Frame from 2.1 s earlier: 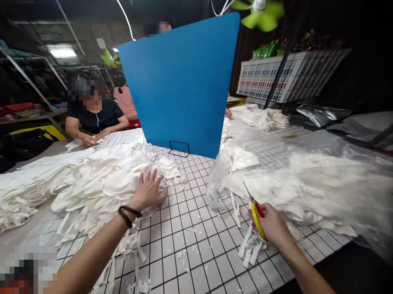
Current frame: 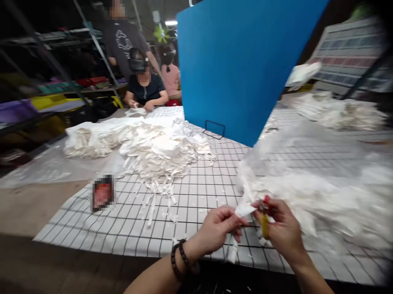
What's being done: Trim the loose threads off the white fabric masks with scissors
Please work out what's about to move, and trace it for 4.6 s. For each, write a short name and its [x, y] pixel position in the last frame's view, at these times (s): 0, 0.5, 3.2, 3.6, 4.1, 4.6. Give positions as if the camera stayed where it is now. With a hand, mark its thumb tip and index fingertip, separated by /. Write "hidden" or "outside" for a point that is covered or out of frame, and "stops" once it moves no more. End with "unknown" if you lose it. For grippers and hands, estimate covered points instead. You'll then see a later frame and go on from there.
yellow and red handled scissors: [263, 215] [268, 226] hidden [200, 188] [244, 159] [228, 190]
white fabric mask: [247, 200] [244, 199] [205, 215] [201, 210] [203, 168] [187, 179]
left hand: [241, 215]/[245, 224] [232, 210]/[237, 217] [170, 192]/[174, 198] [152, 188]/[150, 182] [154, 169]/[160, 177] [163, 194]/[163, 190]
right hand: [253, 210]/[260, 204] [250, 225]/[260, 221] unknown

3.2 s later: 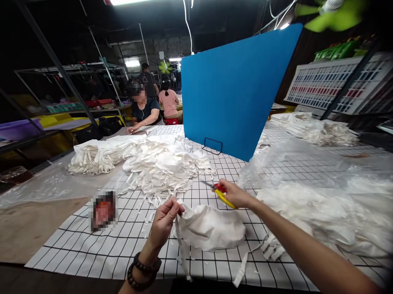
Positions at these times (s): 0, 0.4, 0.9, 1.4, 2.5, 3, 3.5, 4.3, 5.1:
yellow and red handled scissors: hidden [204, 202] [243, 174] [231, 204] [213, 203] [209, 207] [220, 201] [226, 195] [231, 213]
white fabric mask: [212, 226] [206, 224] [206, 182] [191, 194] [190, 193] [192, 190] [190, 193] [195, 192] [195, 195]
left hand: [179, 204]/[182, 211] [161, 201]/[157, 195] [164, 183]/[168, 191] [170, 208]/[169, 204] [202, 214]/[203, 215] [198, 201]/[199, 201] [211, 208]/[209, 206] [227, 232]/[223, 229] [218, 209]/[218, 213]

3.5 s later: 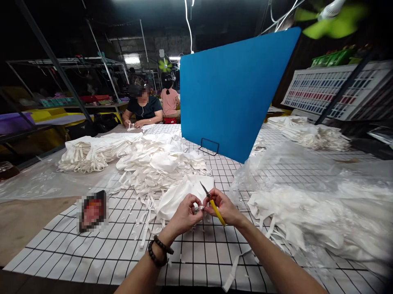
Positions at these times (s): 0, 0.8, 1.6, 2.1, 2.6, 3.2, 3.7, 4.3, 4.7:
yellow and red handled scissors: [212, 203] [220, 197] [223, 216] [222, 214] [235, 223] [228, 228] [228, 231] [228, 232] [275, 221]
white fabric mask: [183, 194] [186, 193] [188, 196] stops
left hand: [204, 210]/[202, 208] [218, 234]/[215, 232] [210, 211]/[210, 215] [208, 213]/[208, 216] [207, 212]/[208, 217] [211, 216]/[211, 221] [209, 217]/[210, 224] [210, 215]/[210, 224] [196, 204]/[195, 201]
right hand: [204, 212]/[209, 200] [207, 195]/[214, 194] [213, 218]/[216, 208] [213, 212]/[220, 207] [224, 230]/[233, 221] [219, 235]/[228, 226] [222, 234]/[232, 231] [220, 234]/[235, 233] [265, 222]/[275, 224]

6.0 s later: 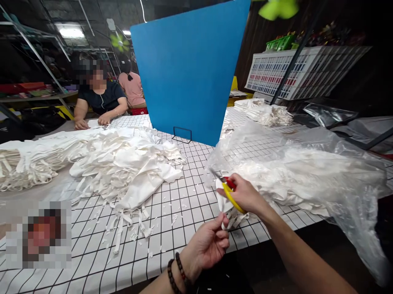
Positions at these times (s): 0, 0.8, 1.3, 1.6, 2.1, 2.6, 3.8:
yellow and red handled scissors: [228, 189] [221, 151] [209, 211] [216, 214] [230, 223] [228, 225] [218, 203]
white fabric mask: [225, 201] [191, 160] [191, 193] [192, 192] [196, 194] [196, 194] [194, 200]
left hand: [224, 213]/[225, 218] [181, 185]/[184, 182] [199, 211]/[201, 216] [201, 210]/[204, 216] [206, 212]/[209, 218] [207, 213]/[210, 221] [219, 241]/[226, 237]
right hand: [217, 193]/[227, 188] [203, 157]/[214, 155] [202, 216]/[208, 206] [208, 216]/[215, 207] [222, 234]/[230, 220] [224, 231]/[229, 222] [207, 213]/[214, 213]

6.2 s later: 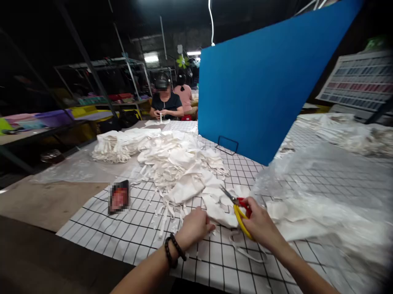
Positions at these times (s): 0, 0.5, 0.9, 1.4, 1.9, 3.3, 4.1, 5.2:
yellow and red handled scissors: [238, 209] [228, 198] [240, 210] [262, 230] [255, 237] [316, 238] [334, 269] [278, 229]
white fabric mask: [221, 204] [215, 204] [219, 201] [229, 203] [229, 201] [232, 202] [215, 185] [215, 185]
left hand: [214, 227]/[208, 226] [221, 230]/[223, 235] [229, 218]/[228, 224] [228, 213]/[232, 220] [233, 224]/[237, 231] [234, 224]/[228, 214] [294, 244]/[310, 273] [266, 225]/[263, 231]
right hand: [241, 216]/[240, 208] [231, 203]/[233, 200] unknown

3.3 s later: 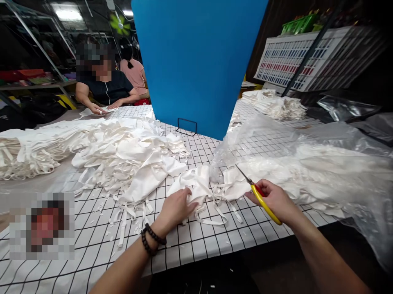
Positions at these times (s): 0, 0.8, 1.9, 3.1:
yellow and red handled scissors: [255, 191] [266, 212] [230, 195] [242, 229]
white fabric mask: [193, 184] [171, 173] stops
white fabric mask: hidden [244, 184] [240, 181] [232, 192]
left hand: [197, 203]/[192, 195] [242, 203]/[253, 219] [220, 196]/[220, 200] [219, 214]/[221, 224]
right hand: [245, 194]/[256, 195] [250, 203]/[262, 198] [226, 198]/[228, 189] [234, 236]/[246, 228]

